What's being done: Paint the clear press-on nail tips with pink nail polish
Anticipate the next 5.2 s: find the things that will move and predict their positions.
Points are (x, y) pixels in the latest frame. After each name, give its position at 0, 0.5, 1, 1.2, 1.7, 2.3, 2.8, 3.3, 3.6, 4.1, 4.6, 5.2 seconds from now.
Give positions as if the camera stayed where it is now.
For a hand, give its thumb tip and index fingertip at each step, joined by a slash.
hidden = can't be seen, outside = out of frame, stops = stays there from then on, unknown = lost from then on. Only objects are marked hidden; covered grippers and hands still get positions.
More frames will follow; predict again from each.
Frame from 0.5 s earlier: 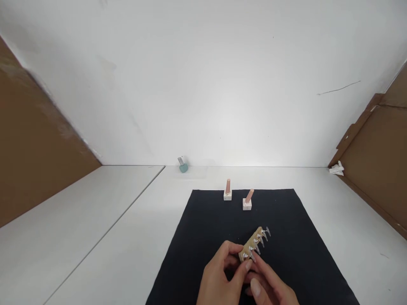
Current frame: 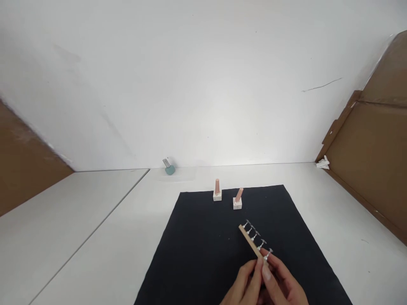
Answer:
cardboard holder strip: (246, 248) (250, 254) (235, 233) (231, 230) (232, 236) stops
clear nail tip on metal stand: (243, 234) (229, 240) (214, 233) stops
clear nail tip on metal stand: (246, 238) (238, 242) (225, 231) (222, 228) (223, 234) stops
clear nail tip on metal stand: (249, 242) (247, 244) (235, 229) (231, 225) (232, 232) stops
clear nail tip on metal stand: (252, 247) (259, 247) (245, 227) (240, 222) (240, 229) stops
clear nail tip on metal stand: (255, 253) (270, 251) (255, 226) (249, 220) (248, 228) stops

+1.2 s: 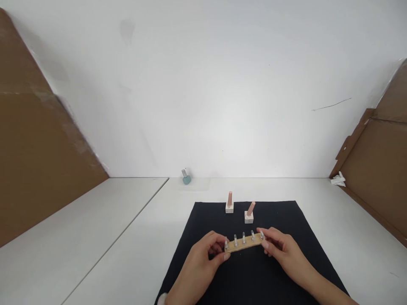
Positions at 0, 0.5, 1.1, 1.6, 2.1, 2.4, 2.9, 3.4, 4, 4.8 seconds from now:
pink nail polish brush cap: (251, 208) (251, 208) (251, 208) (251, 208) (251, 208) (251, 208) (251, 208) (251, 207) (249, 207) (278, 214)
clear nail tip on metal stand: (244, 238) (244, 246) stops
clear nail tip on metal stand: (252, 236) (252, 244) stops
clear nail tip on metal stand: (261, 235) (260, 244) stops
left hand: (226, 251)/(230, 248) (223, 258)/(229, 252) (222, 257)/(229, 250) (222, 255)/(229, 252) (222, 254)/(229, 253) (221, 254)/(228, 253) (222, 254)/(229, 250) (223, 258)/(230, 248) (226, 262)/(229, 239) (226, 254)/(225, 249)
right hand: (261, 240)/(252, 233) (261, 248)/(254, 242) (261, 250)/(254, 242) (261, 249)/(255, 243) (261, 250)/(255, 242) (264, 249)/(257, 240) (271, 231)/(274, 244) (250, 213)/(250, 202) (244, 207)/(245, 210) (277, 207)/(273, 214)

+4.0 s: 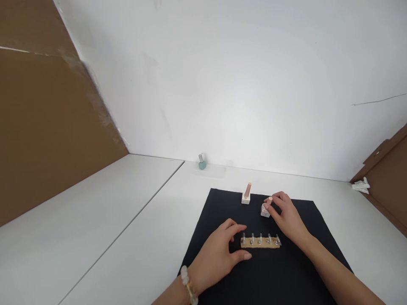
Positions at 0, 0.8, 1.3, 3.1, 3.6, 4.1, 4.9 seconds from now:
cardboard holder strip: (260, 243) (260, 243) (260, 243) hidden hidden (251, 244) (246, 234)
pink nail polish brush cap: (268, 202) (303, 214) (296, 233) (301, 224) (296, 224) (273, 243) (276, 222)
clear nail tip on metal stand: (244, 238) (244, 238) (244, 238) hidden hidden hidden (223, 237)
clear nail tip on metal stand: (252, 238) (252, 238) (252, 238) hidden hidden (249, 228) (253, 226)
clear nail tip on metal stand: (260, 238) (260, 238) (260, 238) hidden hidden (251, 238) (247, 229)
clear nail tip on metal stand: (269, 238) (269, 238) (268, 237) hidden hidden (254, 250) (238, 232)
clear nail tip on metal stand: (278, 240) (278, 240) (278, 238) hidden hidden (256, 263) (230, 236)
left hand: (246, 252)/(248, 230) (246, 245)/(244, 240) (249, 241)/(247, 245) unknown
right hand: (265, 201)/(264, 205) (306, 207)/(298, 213) (299, 224)/(294, 228) (304, 213)/(295, 220) (288, 213)/(294, 227) (267, 231)/(269, 242) (276, 208)/(274, 229)

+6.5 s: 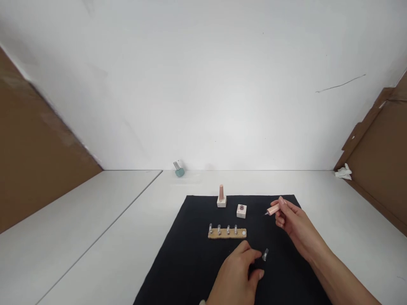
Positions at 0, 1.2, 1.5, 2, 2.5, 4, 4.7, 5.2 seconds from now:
cardboard holder strip: (227, 234) (216, 251) stops
pink nail polish brush cap: (274, 208) (246, 290) (233, 295) (236, 287) (237, 288) (237, 285) stops
clear nail tip on metal stand: (236, 229) (225, 248) stops
clear nail tip on metal stand: (228, 229) (216, 246) (216, 247) (216, 247) (216, 247) (218, 247) (176, 241) (177, 241)
clear nail tip on metal stand: (219, 229) (207, 242) (207, 242) (207, 242) (207, 245) (190, 231) stops
clear nail tip on metal stand: (211, 228) (201, 238) (199, 239) (184, 257) hidden hidden (183, 257) (183, 257)
left hand: (255, 276)/(263, 269) (204, 237)/(205, 243) (203, 237)/(203, 245) (180, 260)/(188, 256) (205, 249)/(207, 248) (217, 248)/(225, 252) (177, 243)/(180, 240) (216, 258)/(225, 252)
right hand: (276, 199)/(271, 207) (233, 271)/(231, 282) (217, 289)/(215, 278) (219, 269)/(239, 288) (221, 271)/(238, 289) (222, 271)/(237, 289) (218, 270)/(238, 286) (220, 269)/(238, 286)

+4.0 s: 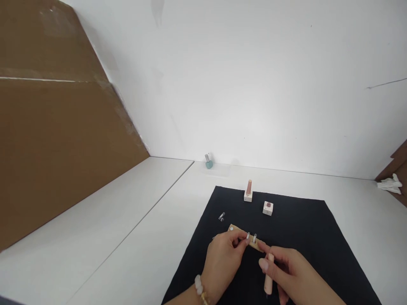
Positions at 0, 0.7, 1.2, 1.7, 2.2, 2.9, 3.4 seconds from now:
cardboard holder strip: (246, 238) (246, 238) (246, 238) (246, 238) (246, 238) (258, 242) (276, 228)
pink nail polish brush cap: (269, 274) (268, 271) (269, 272) (269, 271) (270, 274) (323, 229) (333, 220)
clear nail tip on metal stand: (254, 238) (254, 238) (254, 238) (255, 242) (219, 206) stops
clear nail tip on metal stand: (247, 236) (211, 223) stops
left hand: (247, 236)/(254, 242) (212, 224)/(214, 223) (246, 246)/(254, 242) (249, 242)/(257, 252) (221, 199)/(220, 199) (248, 242)/(256, 243) (267, 228)/(273, 229)
right hand: (255, 258)/(267, 278) (253, 255)/(269, 275) (254, 255)/(269, 275) (254, 257)/(269, 279) (254, 258)/(270, 279) (324, 213)/(311, 226) (335, 207)/(321, 216)

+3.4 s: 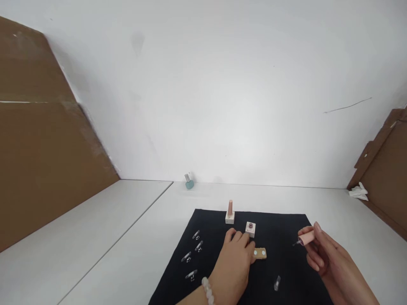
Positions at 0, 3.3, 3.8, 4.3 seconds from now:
cardboard holder strip: (257, 253) (243, 251) stops
pink nail polish brush cap: (308, 237) (251, 215) (261, 206) (260, 245)
clear nail tip on metal stand: (277, 283) hidden hidden (246, 270)
right hand: (307, 224)/(298, 234) (246, 212)/(249, 220) (258, 201)/(258, 210) (261, 228)/(262, 259)

